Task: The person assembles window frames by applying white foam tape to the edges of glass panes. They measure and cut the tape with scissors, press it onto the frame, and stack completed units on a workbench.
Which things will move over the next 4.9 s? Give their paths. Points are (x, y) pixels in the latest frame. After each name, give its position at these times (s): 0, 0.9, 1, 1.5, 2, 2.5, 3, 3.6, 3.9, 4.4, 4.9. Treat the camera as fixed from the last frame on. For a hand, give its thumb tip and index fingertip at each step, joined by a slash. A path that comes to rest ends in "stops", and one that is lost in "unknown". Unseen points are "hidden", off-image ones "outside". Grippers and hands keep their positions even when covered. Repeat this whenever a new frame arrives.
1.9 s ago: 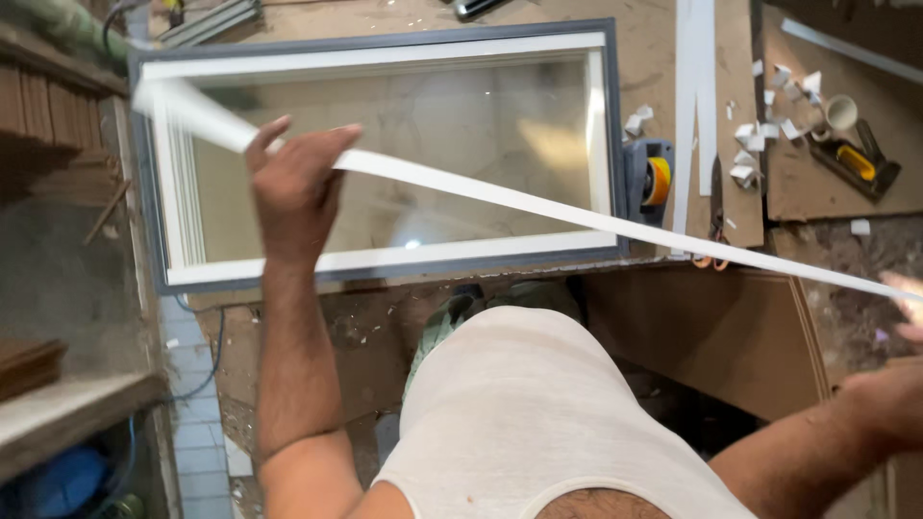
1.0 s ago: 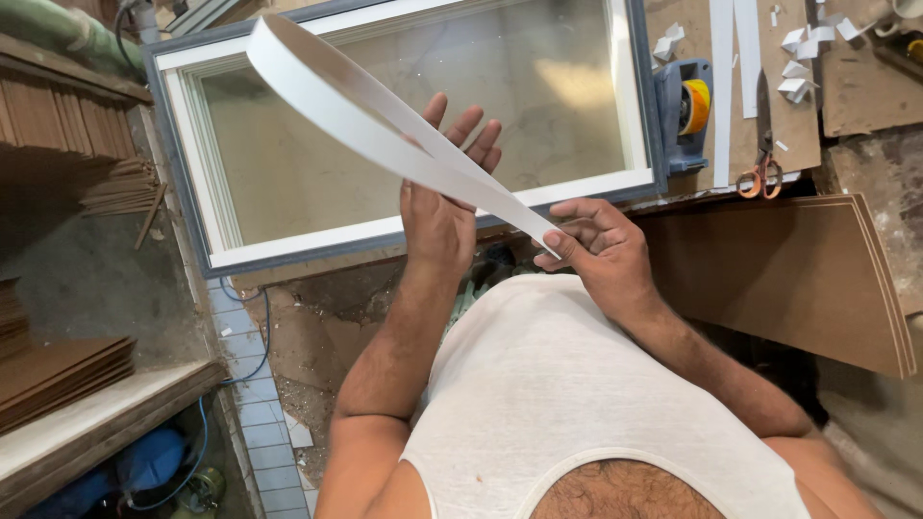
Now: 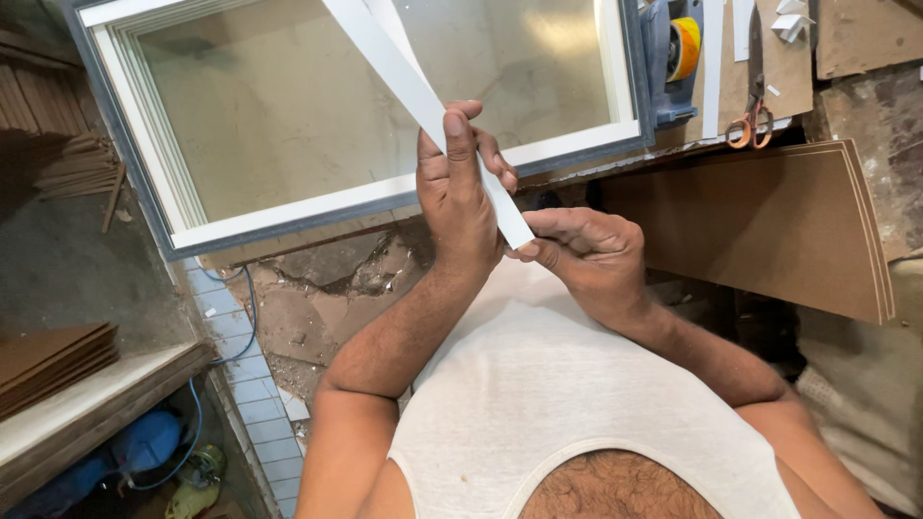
white foam tape strip: (404, 79) (363, 36) (349, 34) (406, 100) (605, 171) (661, 190) (651, 90) outside outside outside outside
orange-handled scissors: (754, 89) (754, 89) (754, 89) (754, 89) (754, 89) (754, 89) (758, 83) (899, 120) outside outside (817, 44)
left hand: (450, 122)/(478, 114) (427, 133)/(461, 132) (433, 136)/(466, 135) outside (586, 201)/(560, 194) (631, 206)/(597, 215) (634, 114)/(613, 110) outside outside outside outside
right hand: (527, 248)/(522, 220) (511, 257)/(517, 232) (519, 244)/(523, 227) (559, 211)/(558, 200) (617, 226)/(651, 155) (696, 160)/(673, 186) (738, 98)/(756, 100) (834, 208)/(830, 178) (843, 201)/(882, 162) (801, 183)/(853, 170) (746, 91)/(771, 116)

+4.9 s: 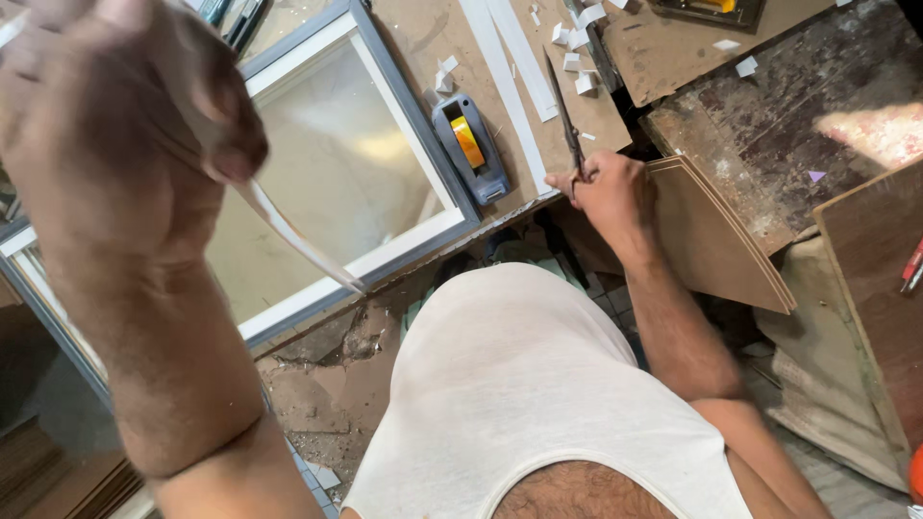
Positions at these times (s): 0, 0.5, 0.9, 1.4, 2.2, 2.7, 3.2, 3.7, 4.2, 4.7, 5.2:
white foam tape strip: (260, 202) (371, 203) (376, 159) (280, 125) (294, 150) stops
white foam tape strip: hidden hidden (402, 145) (417, 113) stops
orange-handled scissors: (571, 133) (540, 130) (520, 136) stops
left hand: (133, 22)/(198, 23) (348, 191)/(358, 167) (364, 141)/(366, 121) (347, 152)/(257, 111) (437, 172)/(426, 125) (439, 171)/(429, 121) (444, 188)/(432, 127) (448, 228)/(433, 137) stops
right hand: (544, 173)/(579, 183) (502, 177)/(518, 164) (397, 203)/(399, 187) (407, 188)/(404, 162) (447, 154)/(463, 147) (450, 141)/(447, 153) (438, 163)/(456, 166) (441, 203)/(440, 205) (425, 204)/(445, 190) (421, 213)/(444, 192) (409, 212)/(452, 194)

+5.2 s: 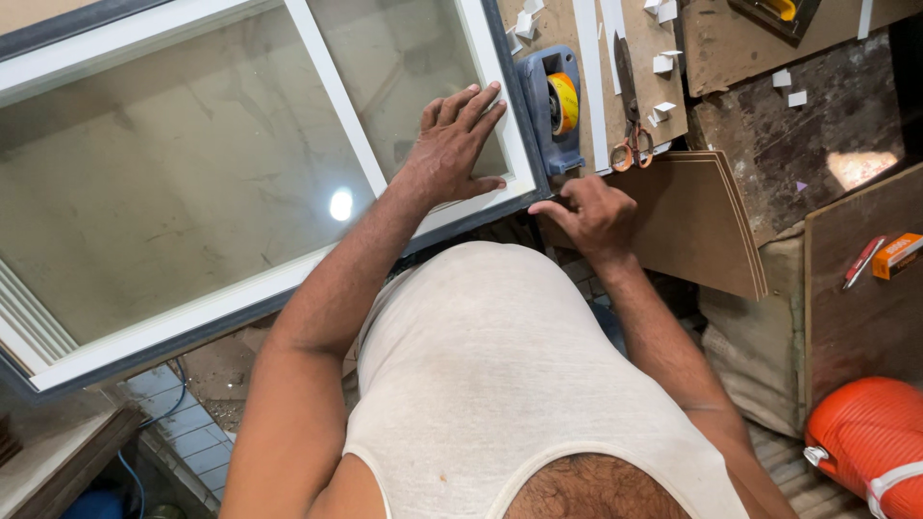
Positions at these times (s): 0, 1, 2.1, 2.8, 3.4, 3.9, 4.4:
left hand: (511, 193)/(514, 92) (493, 183)/(492, 95) (567, 104)/(556, 54) outside outside outside outside
right hand: (505, 183)/(555, 169) (552, 149)/(552, 158) (559, 103)/(566, 72) outside outside outside outside

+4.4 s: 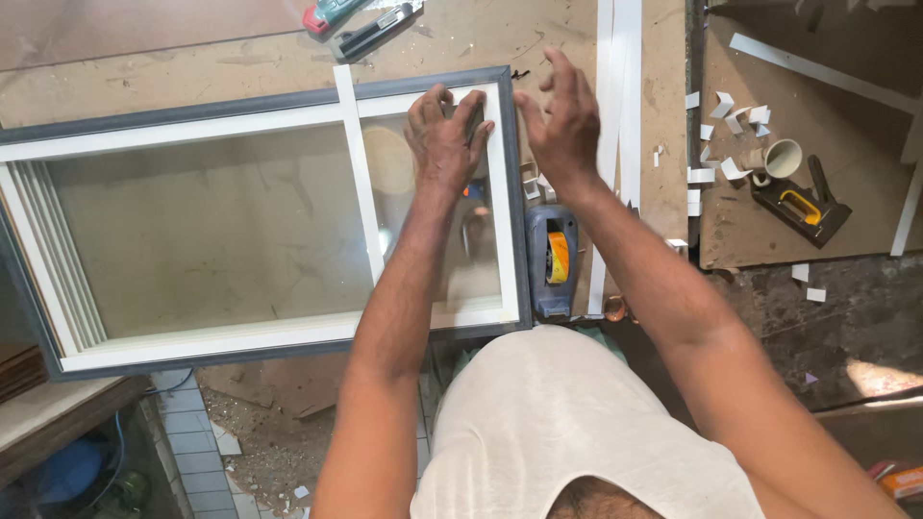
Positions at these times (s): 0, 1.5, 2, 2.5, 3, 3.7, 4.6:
white foam tape strip: (361, 176) (361, 176) (363, 188) (282, 225) (261, 243) (78, 335) outside
left hand: (507, 110)/(492, 66) (493, 122)/(491, 68) (370, 164)/(386, 129) (282, 226)/(274, 214) (265, 224)/(268, 224) (106, 347)/(119, 331) (16, 362)/(30, 347)
right hand: (492, 59)/outside (571, 281)/(561, 289) (566, 289)/(571, 290) (542, 333)/(551, 324) outside (102, 343)/(164, 290) (59, 231)/(62, 203)

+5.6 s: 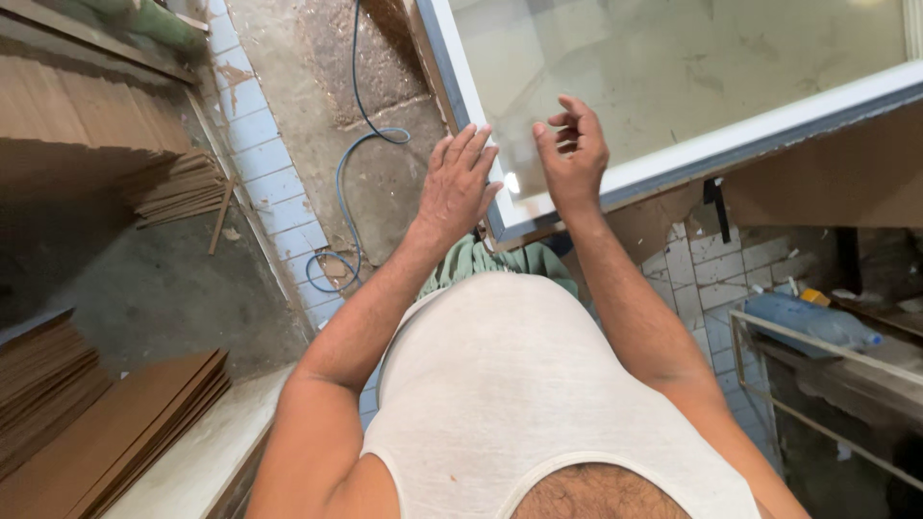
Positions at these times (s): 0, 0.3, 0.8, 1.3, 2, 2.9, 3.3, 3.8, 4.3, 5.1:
white foam tape strip: (466, 89) (472, 108) (473, 108) (475, 104) (462, 95) stops
left hand: (502, 184)/(499, 141) (500, 191)/(497, 143) (514, 207)/(498, 141) (513, 207)/(497, 142) (499, 207)/(483, 147) (527, 234)/(445, 157) (508, 224)/(432, 175) (552, 218)/(470, 207) (537, 254)/(463, 260) (778, 43)/(761, 4)
right hand: (528, 109)/(557, 73) (556, 191)/(575, 163) (520, 215)/(524, 190) (508, 204)/(529, 185) (516, 234)/(512, 226) (728, 123)/(744, 98) outside outside outside (785, 41)/(794, 6)

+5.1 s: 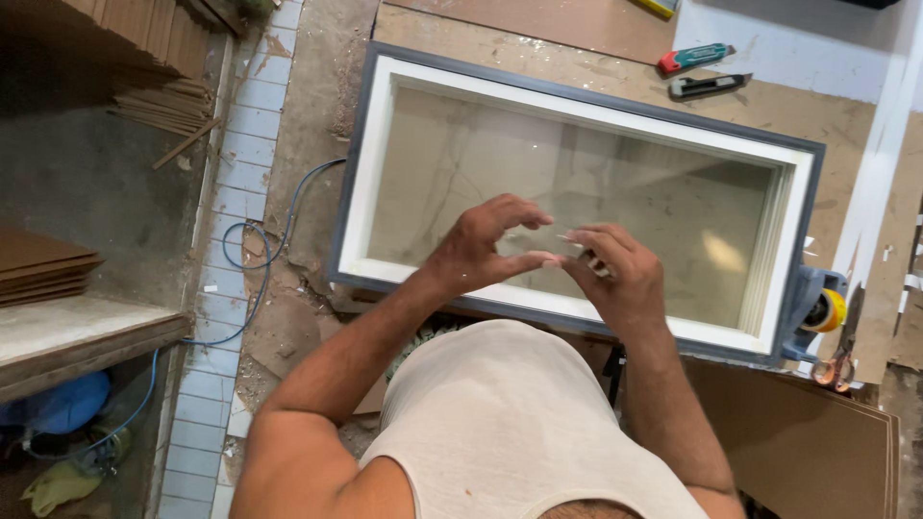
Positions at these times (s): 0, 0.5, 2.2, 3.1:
left hand: (546, 258)/(541, 223) (414, 114)/(415, 113) (436, 119)/(393, 55) (433, 122)/(393, 53)
right hand: (562, 261)/(573, 239) (393, 131)/(446, 47) unknown

